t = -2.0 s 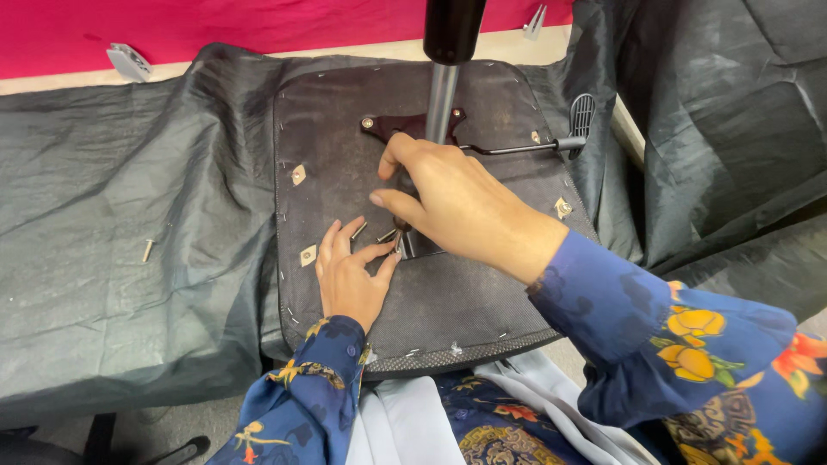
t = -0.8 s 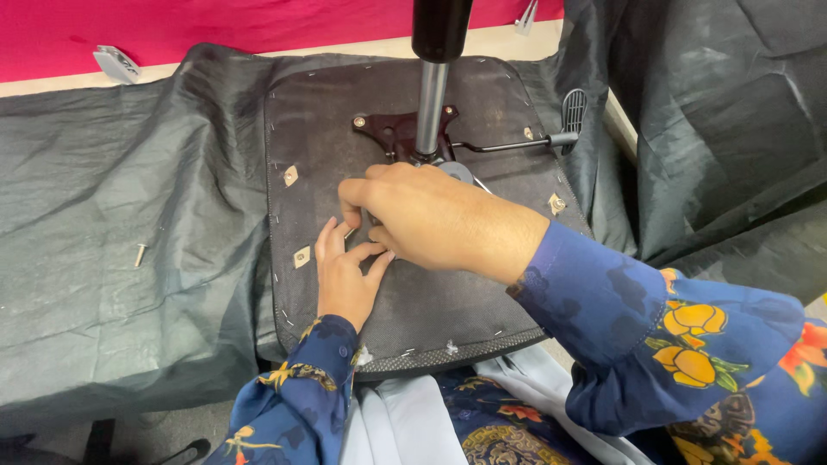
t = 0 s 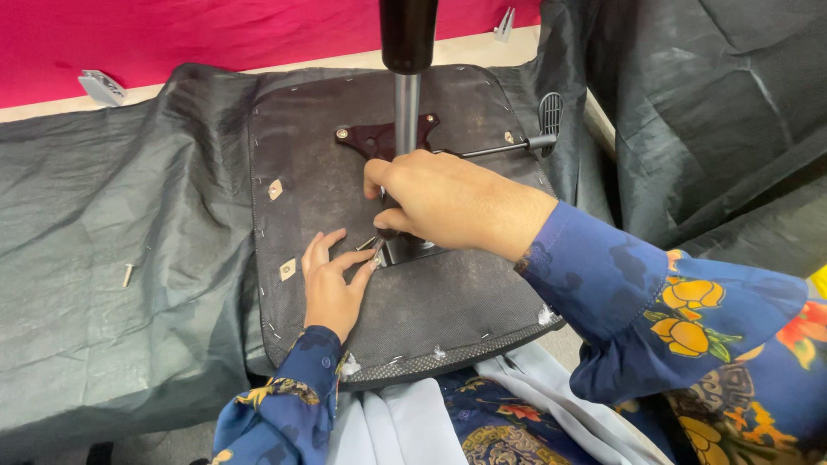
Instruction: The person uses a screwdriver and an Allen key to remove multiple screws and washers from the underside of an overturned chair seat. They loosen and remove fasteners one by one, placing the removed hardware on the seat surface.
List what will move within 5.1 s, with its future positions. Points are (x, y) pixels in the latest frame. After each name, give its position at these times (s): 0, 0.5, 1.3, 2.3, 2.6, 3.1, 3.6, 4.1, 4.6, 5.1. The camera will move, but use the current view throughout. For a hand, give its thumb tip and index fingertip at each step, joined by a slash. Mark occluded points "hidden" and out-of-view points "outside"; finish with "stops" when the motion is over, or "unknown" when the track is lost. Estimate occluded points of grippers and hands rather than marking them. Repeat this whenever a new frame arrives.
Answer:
black-handled screwdriver: (389, 213) (382, 216) (384, 216) (398, 217) (394, 217) (420, 174) (407, 202) (390, 208) (370, 214) (364, 209)
right hand: (379, 229)/(377, 192) (380, 233)/(362, 207) (377, 235)/(375, 212) (408, 236)/(393, 213) (409, 239)/(388, 226) (417, 183)/(420, 145) (391, 199)/(414, 166) (374, 209)/(384, 169) (363, 225)/(359, 188) (351, 221)/(358, 184)

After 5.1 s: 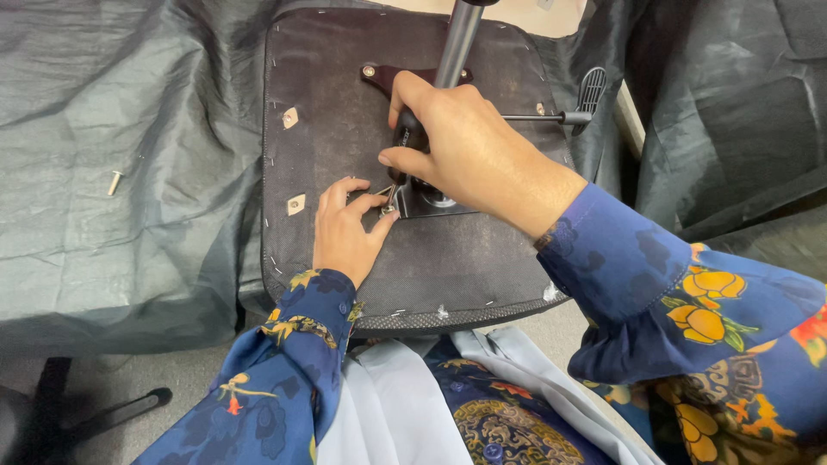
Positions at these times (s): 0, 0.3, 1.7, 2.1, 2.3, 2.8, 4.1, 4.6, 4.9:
right hand: (387, 160)/(403, 119) (395, 177)/(392, 143) (401, 175)/(390, 152) (389, 159)/(392, 136) (413, 160)/(391, 136) (395, 172)/(382, 148) (390, 171)/(383, 145) (387, 145)/(404, 127) (400, 168)/(373, 145)

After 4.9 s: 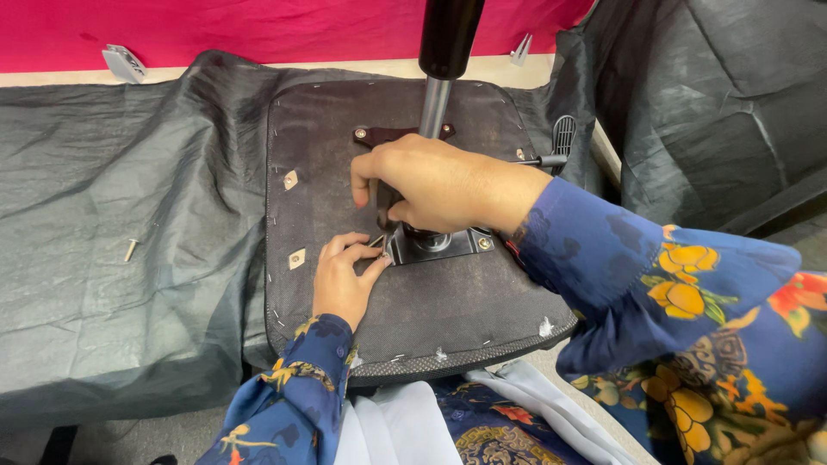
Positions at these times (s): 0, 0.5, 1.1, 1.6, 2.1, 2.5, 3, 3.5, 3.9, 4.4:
black-handled screwdriver: (386, 207) (395, 215) (395, 211) (407, 199) (409, 193) (405, 197) (402, 201) (396, 209) (406, 208) (405, 195)
right hand: (396, 220)/(371, 201) (382, 205)/(385, 188) (380, 197)/(385, 177) (392, 210)/(394, 173) (398, 206)/(391, 168) (399, 210)/(393, 179) (378, 212)/(386, 170) (394, 224)/(387, 201) (416, 228)/(397, 209) (396, 207)/(394, 182)

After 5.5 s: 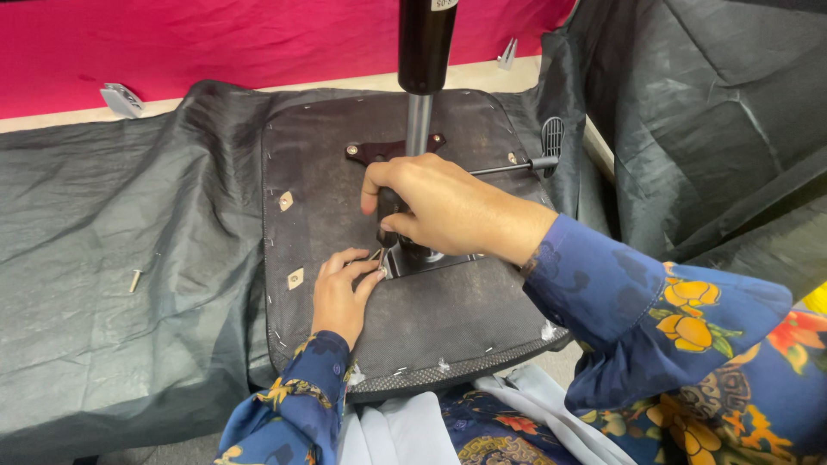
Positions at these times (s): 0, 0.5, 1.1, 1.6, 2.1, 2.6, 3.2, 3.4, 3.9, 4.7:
black-handled screwdriver: (389, 217) (407, 216) (447, 261) (414, 272) (417, 267) (416, 270) (415, 269) (414, 270) (429, 322) (429, 322)
left hand: (379, 274)/(375, 265) (380, 273)/(376, 253) (385, 272)/(378, 266) (388, 270)/(375, 267) (379, 274)/(381, 262) (378, 278)/(378, 267) (379, 277)/(374, 269) (379, 280)/(375, 266) (375, 291)/(366, 263) (378, 289)/(365, 260)
right hand: (388, 230)/(377, 208) (404, 232)/(406, 205) (480, 268)/(468, 258) (441, 300)/(429, 264) (437, 299)/(434, 262) (436, 300)/(432, 265) (431, 302)/(430, 266) (423, 297)/(430, 264) (380, 297)/(373, 279) (377, 276)/(384, 265)

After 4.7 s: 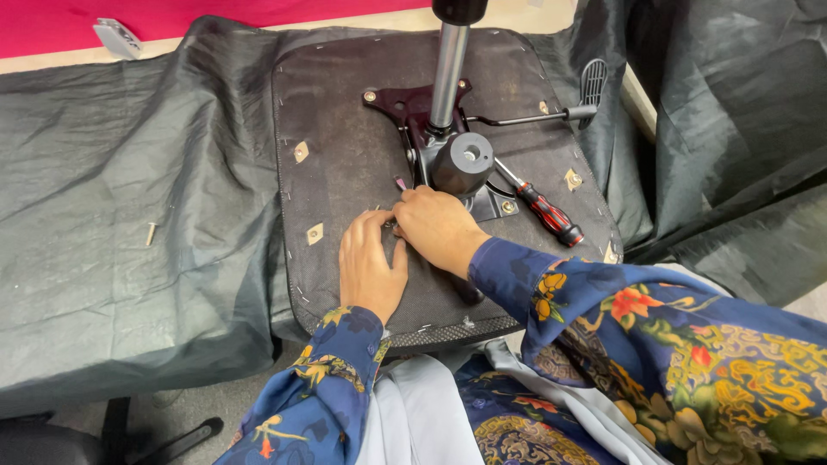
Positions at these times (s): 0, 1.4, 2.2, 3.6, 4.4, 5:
right hand: (400, 232)/(406, 220) (398, 231)/(406, 222) (403, 242)/(402, 221) (403, 231)/(401, 224) (402, 229)/(398, 220) (487, 237)/(484, 226)

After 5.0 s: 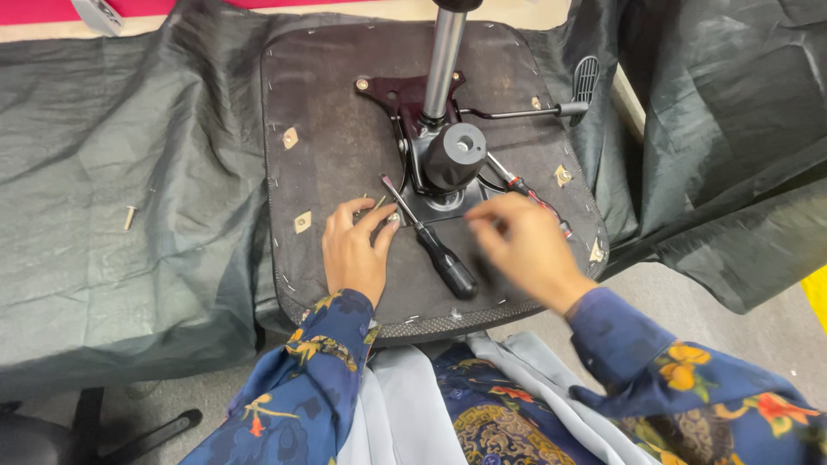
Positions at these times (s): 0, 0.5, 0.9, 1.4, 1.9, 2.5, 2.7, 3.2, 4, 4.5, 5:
black-handled screwdriver: (434, 245) (434, 245) (434, 245) (434, 245) (430, 245) (455, 220) (445, 226) (427, 224) (396, 226) (385, 203) (365, 192)
right hand: (477, 227)/(475, 216) (498, 200)/(503, 192) (505, 201)/(498, 194) (483, 191)/(476, 182) (428, 255)/(448, 230) (460, 200)/(463, 154) (468, 201)/(460, 163) (457, 200)/(438, 170) (412, 211)/(414, 174) (360, 101)/(367, 129) (341, 133)/(364, 121)

